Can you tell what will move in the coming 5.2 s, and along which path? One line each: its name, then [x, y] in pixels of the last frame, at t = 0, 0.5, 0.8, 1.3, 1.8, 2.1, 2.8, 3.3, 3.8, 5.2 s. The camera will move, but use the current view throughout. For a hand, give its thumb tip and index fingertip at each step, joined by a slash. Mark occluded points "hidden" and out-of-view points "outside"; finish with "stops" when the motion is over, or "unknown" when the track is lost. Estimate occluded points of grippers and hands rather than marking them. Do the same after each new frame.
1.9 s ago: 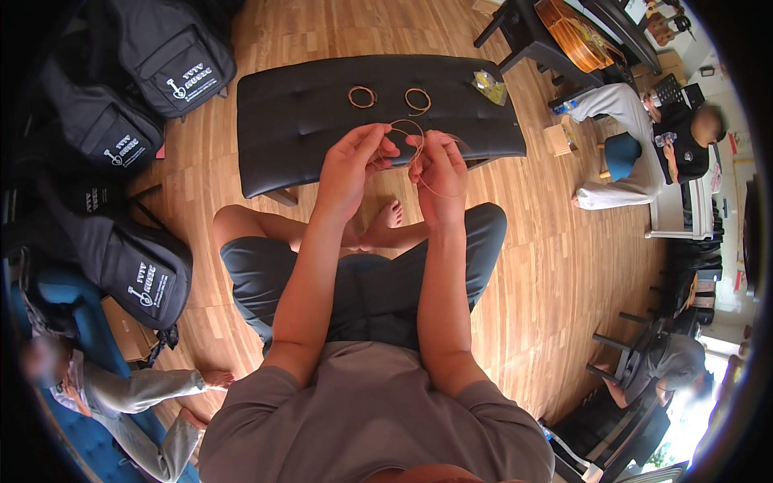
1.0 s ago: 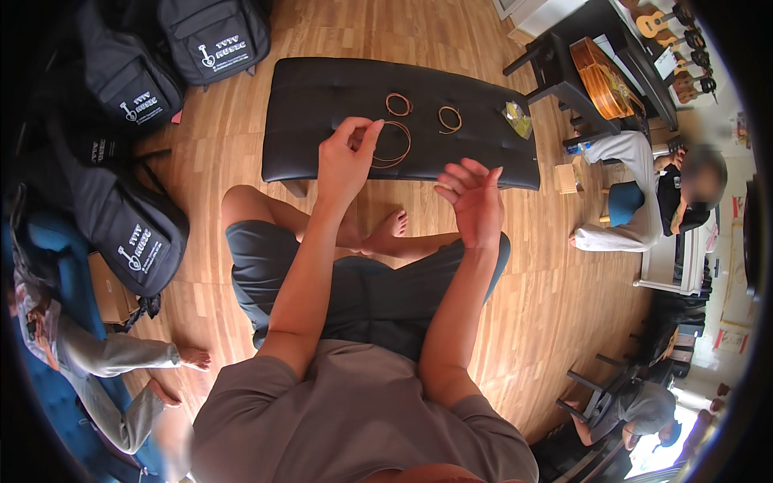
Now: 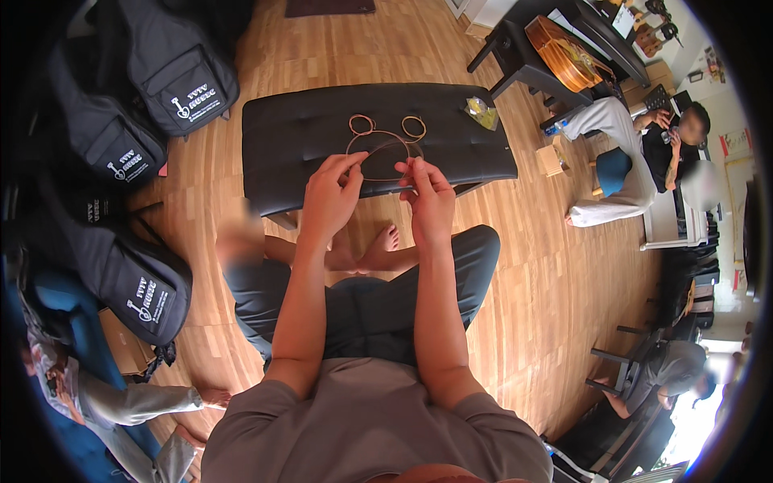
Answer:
thin bronze guitar string: [379, 157] [419, 163] [441, 174] [472, 189] [421, 190] [389, 187] [356, 185] [325, 149] [298, 159] [372, 173]
left hand: [360, 166]/[364, 154] [365, 131]/[380, 136] [364, 109]/[382, 128] [364, 105]/[379, 132] [179, 82]/[202, 100] [120, 51]/[127, 87] [336, 106]/[350, 108] [311, 64]/[304, 67] [289, 89]/[281, 87] [345, 178]/[346, 166]
right hand: [422, 161]/[408, 160] [466, 160]/[457, 164] [498, 159]/[490, 171] [541, 180]/[531, 210] [556, 205]/[543, 218] [505, 211]/[498, 223] [364, 218]/[348, 225] [342, 235]/[343, 237] [329, 223]/[331, 217] [330, 241]/[332, 239]

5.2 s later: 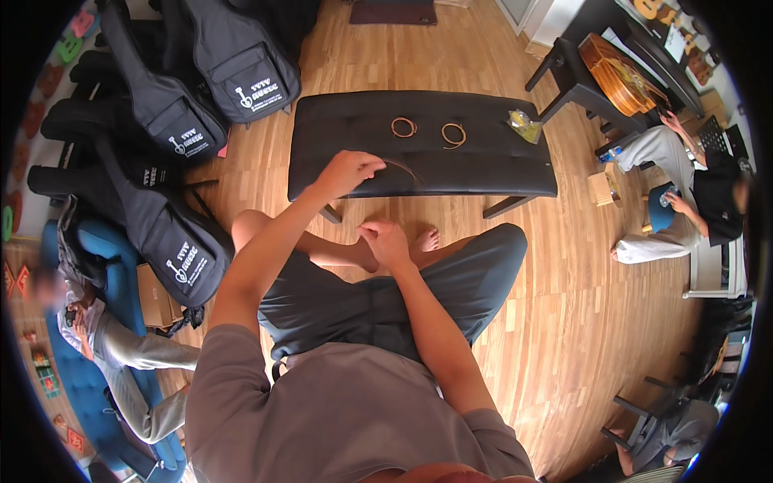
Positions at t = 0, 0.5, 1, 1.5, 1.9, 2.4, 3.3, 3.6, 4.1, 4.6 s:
thin bronze guitar string: [402, 168] [331, 158] [354, 145] [358, 152] [356, 147] [360, 138] stops
gold guitar string: [453, 134] [453, 134] [453, 134] [453, 134] [453, 134] [453, 134] [471, 153] [467, 151] [463, 153] [459, 149]
left hand: [379, 171]/[382, 160] [307, 66]/[314, 73] [338, 82]/[334, 86] [352, 94]/[343, 90] [360, 93]/[340, 89] [368, 66]/[355, 61] [463, 146]/[465, 150] [457, 138]/[462, 145] [453, 141]/[459, 146] [449, 136]/[456, 143]
right hand: [360, 230]/[363, 229] [372, 244]/[375, 244] [386, 224]/[383, 224] [374, 214]/[376, 206] [364, 212]/[372, 203] [361, 216]/[386, 200] [485, 155]/[485, 149] [480, 150]/[480, 145] [475, 152]/[477, 149] [472, 149]/[473, 143]

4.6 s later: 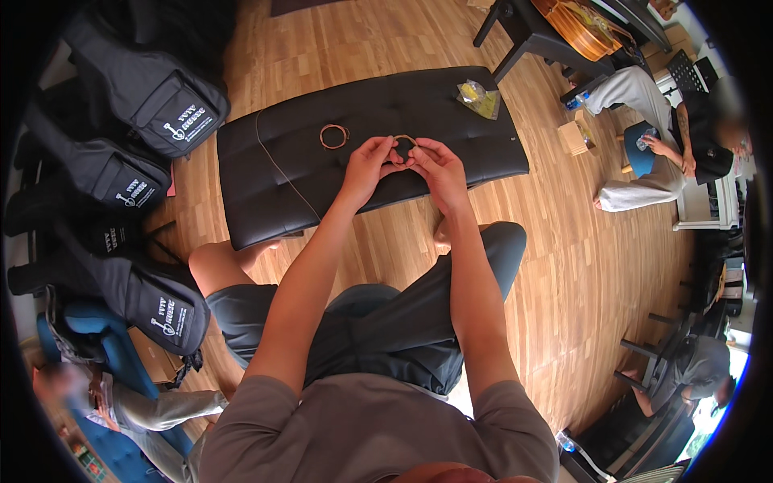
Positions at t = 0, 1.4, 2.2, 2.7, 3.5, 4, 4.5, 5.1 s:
gold guitar string: [403, 150] [405, 151] [408, 154] [406, 151] [409, 155] [413, 155] [417, 152] [419, 156]
left hand: [387, 139]/[397, 144] [380, 134]/[395, 143] [391, 140]/[396, 138] [383, 138]/[391, 139] [400, 149]/[395, 141] [385, 140]/[395, 139] [391, 143]/[398, 140] [400, 154]/[407, 143]
right hand: [417, 151]/[417, 140] [409, 155]/[413, 134] [419, 147]/[409, 146] [422, 143]/[416, 143] stops

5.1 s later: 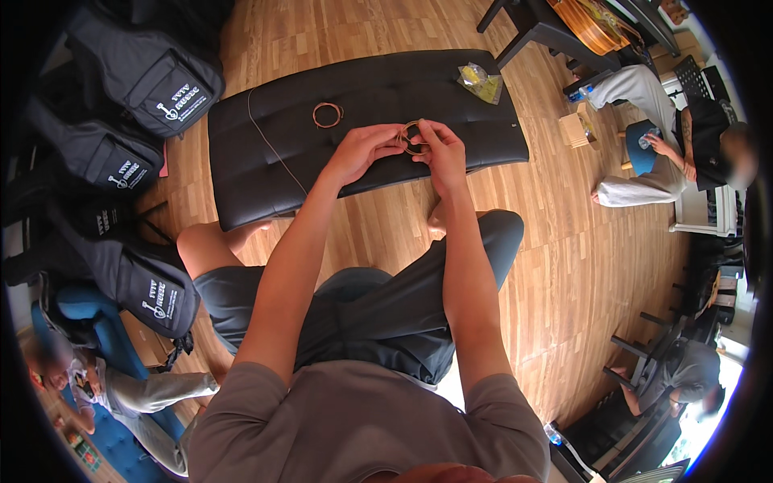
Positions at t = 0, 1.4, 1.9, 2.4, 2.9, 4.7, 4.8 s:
gold guitar string: [415, 138] [407, 126] [410, 138] [411, 141] [404, 128] [421, 119] [419, 120]
left hand: [396, 134]/[404, 124] [389, 122]/[395, 121] [395, 127]/[399, 124] [397, 131]/[402, 127] [388, 120]/[392, 120] [389, 128]/[397, 125] [389, 127]/[397, 124]
right hand: [424, 123]/[417, 123] [445, 119]/[429, 120] [416, 137]/[413, 144] [413, 133]/[412, 131] [440, 126]/[431, 122] [432, 129]/[429, 126] [431, 129]/[427, 127]

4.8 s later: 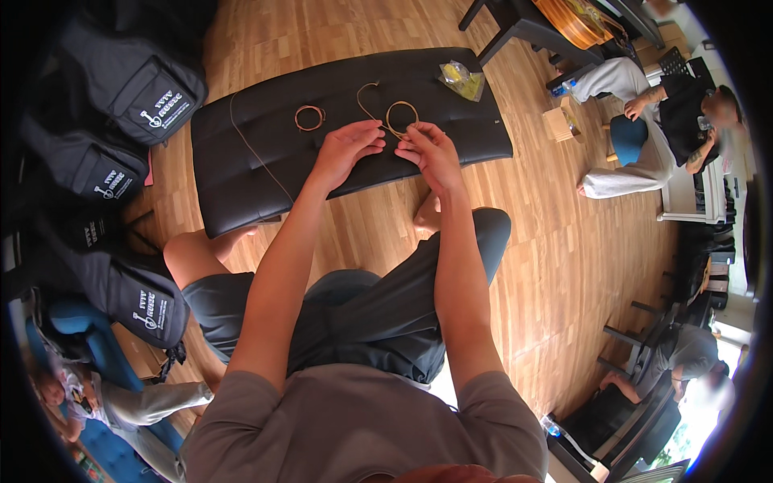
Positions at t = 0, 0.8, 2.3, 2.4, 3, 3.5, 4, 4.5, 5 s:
gold guitar string: [401, 120] [391, 122] [389, 131] [387, 131] [384, 135] [382, 123] [389, 124] [356, 179] [289, 145]
left hand: [371, 128]/[380, 125] [368, 125]/[378, 125] [381, 137]/[382, 121] [382, 140]/[382, 121] [376, 134]/[379, 119] [376, 126]/[384, 125] [376, 116]/[386, 117] [321, 56]/[332, 54] [202, 14]/[213, 6]
right hand: [414, 129]/[410, 126] [394, 138]/[399, 126] [406, 128]/[403, 122] [416, 122]/[408, 117] [446, 120]/[436, 116] [425, 131]/[432, 118] [445, 143]/[444, 143] [399, 284]/[399, 291] [396, 247]/[397, 252]

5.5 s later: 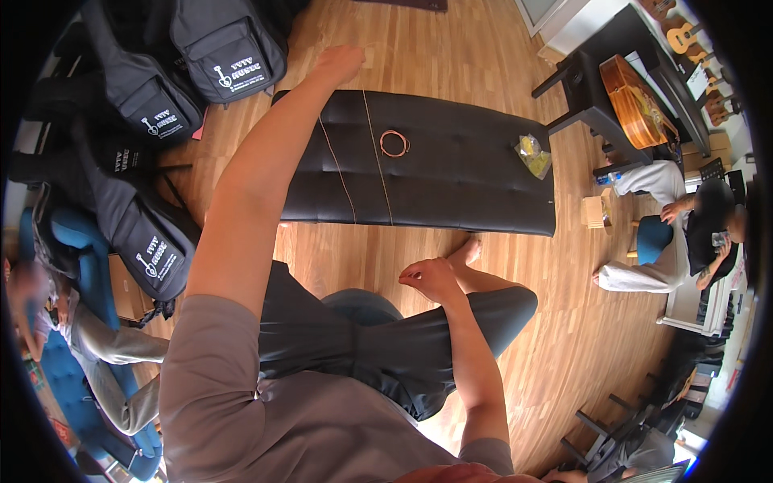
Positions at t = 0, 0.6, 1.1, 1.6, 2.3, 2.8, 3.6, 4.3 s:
gold guitar string: [378, 159] [379, 168] [394, 164] stops
copper guitar string: [394, 144] [394, 144] [394, 144] [413, 145] [473, 192] [471, 188] [470, 200] [467, 188]
left hand: [354, 63]/[361, 60] [359, 84]/[373, 86] [404, 103]/[412, 97] [413, 135]/[411, 134] [462, 182]/[466, 176] [453, 174]/[458, 174] [463, 186]/[468, 185] [459, 175]/[459, 176]
right hand: [404, 280]/[405, 281] [389, 252]/[389, 239] [398, 247]/[392, 230] [415, 238]/[411, 227] [486, 197]/[478, 190] [493, 193]/[478, 187] [476, 195]/[478, 190] [498, 201]/[501, 189]

